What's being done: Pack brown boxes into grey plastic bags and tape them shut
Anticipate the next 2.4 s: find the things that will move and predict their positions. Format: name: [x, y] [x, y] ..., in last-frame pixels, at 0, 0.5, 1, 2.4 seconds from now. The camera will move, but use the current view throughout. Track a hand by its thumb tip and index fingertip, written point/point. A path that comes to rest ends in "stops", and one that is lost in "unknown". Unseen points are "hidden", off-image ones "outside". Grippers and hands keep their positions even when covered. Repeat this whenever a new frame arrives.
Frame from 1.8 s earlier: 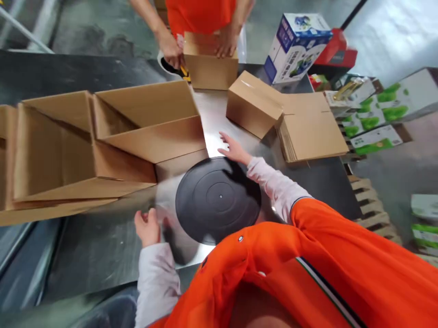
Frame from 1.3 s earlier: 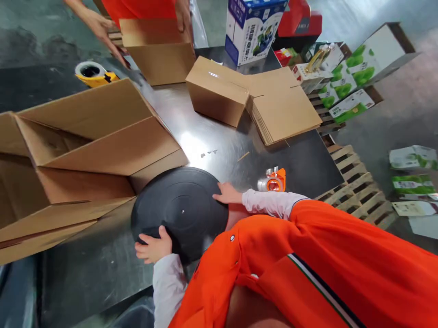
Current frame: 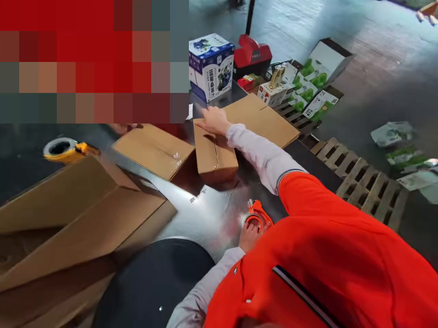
taped brown cardboard box: [215, 150] [222, 181] [241, 204] [249, 223]
orange tape dispenser: hidden hidden [205, 297] [202, 261]
right hand: [196, 127]/[205, 120] [204, 145]/[212, 142] [254, 176]/[251, 172] [264, 214]/[261, 195]

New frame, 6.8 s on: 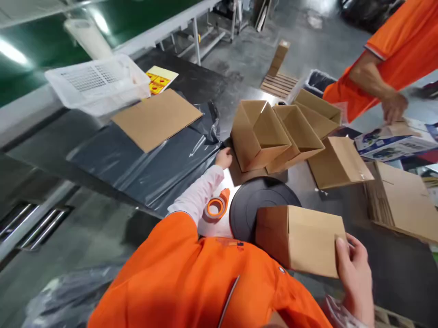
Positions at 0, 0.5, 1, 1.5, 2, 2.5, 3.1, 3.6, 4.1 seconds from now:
taped brown cardboard box: [301, 239] [299, 242] [311, 233] stops
grey plastic bag: [154, 164] [214, 109] [219, 178] outside outside outside outside outside outside
left hand: [229, 156]/[230, 146] [212, 91]/[210, 92] unknown
right hand: [339, 240]/[344, 238] [335, 239]/[335, 243] [357, 237]/[363, 215] unknown

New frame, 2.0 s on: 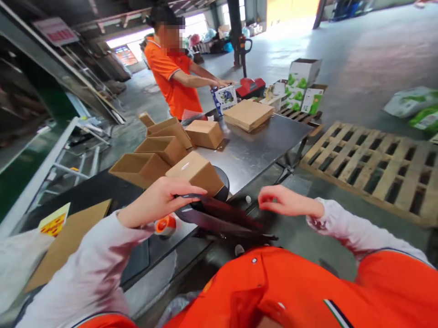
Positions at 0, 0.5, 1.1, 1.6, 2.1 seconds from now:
grey plastic bag: [222, 221] [239, 203] [226, 202] [224, 206] [227, 211]
left hand: [199, 200]/[208, 198] [227, 187]/[230, 186] [203, 178]/[203, 174] [190, 193]/[196, 191] [191, 210]/[197, 201]
right hand: [259, 208]/[262, 208] [250, 206]/[254, 196] [248, 204]/[250, 201] [262, 199]/[260, 196] [266, 202]/[260, 209]

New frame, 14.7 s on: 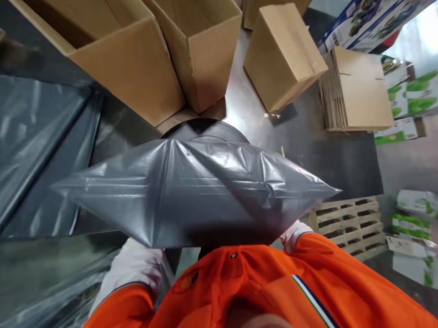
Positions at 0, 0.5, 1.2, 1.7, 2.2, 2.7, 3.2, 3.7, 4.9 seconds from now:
grey plastic bag: hidden hidden [323, 189] [318, 183] [311, 181] [306, 166] [320, 179] [318, 172] [319, 161]

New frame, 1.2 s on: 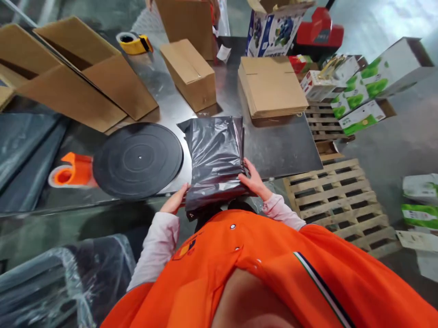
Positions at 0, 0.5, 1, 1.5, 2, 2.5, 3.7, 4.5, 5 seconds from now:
grey plastic bag: [214, 159] [214, 157] [214, 157] [214, 146] [215, 153] [214, 148] [221, 141] [222, 139] [220, 150]
left hand: [187, 174]/[191, 180] [214, 178]/[218, 165] [193, 220]/[202, 199] [186, 196]/[196, 186] [180, 191]/[183, 188] [179, 156]/[177, 165] [254, 153]/[251, 152] [251, 150]/[252, 151] [223, 104]/[222, 108]
right hand: [236, 173]/[240, 155] [229, 179]/[222, 167] [254, 214]/[240, 203] [252, 184]/[247, 183] [254, 172]/[253, 173] [258, 150]/[254, 153] [246, 150]/[254, 156] [245, 148]/[255, 155] [257, 144]/[254, 154]

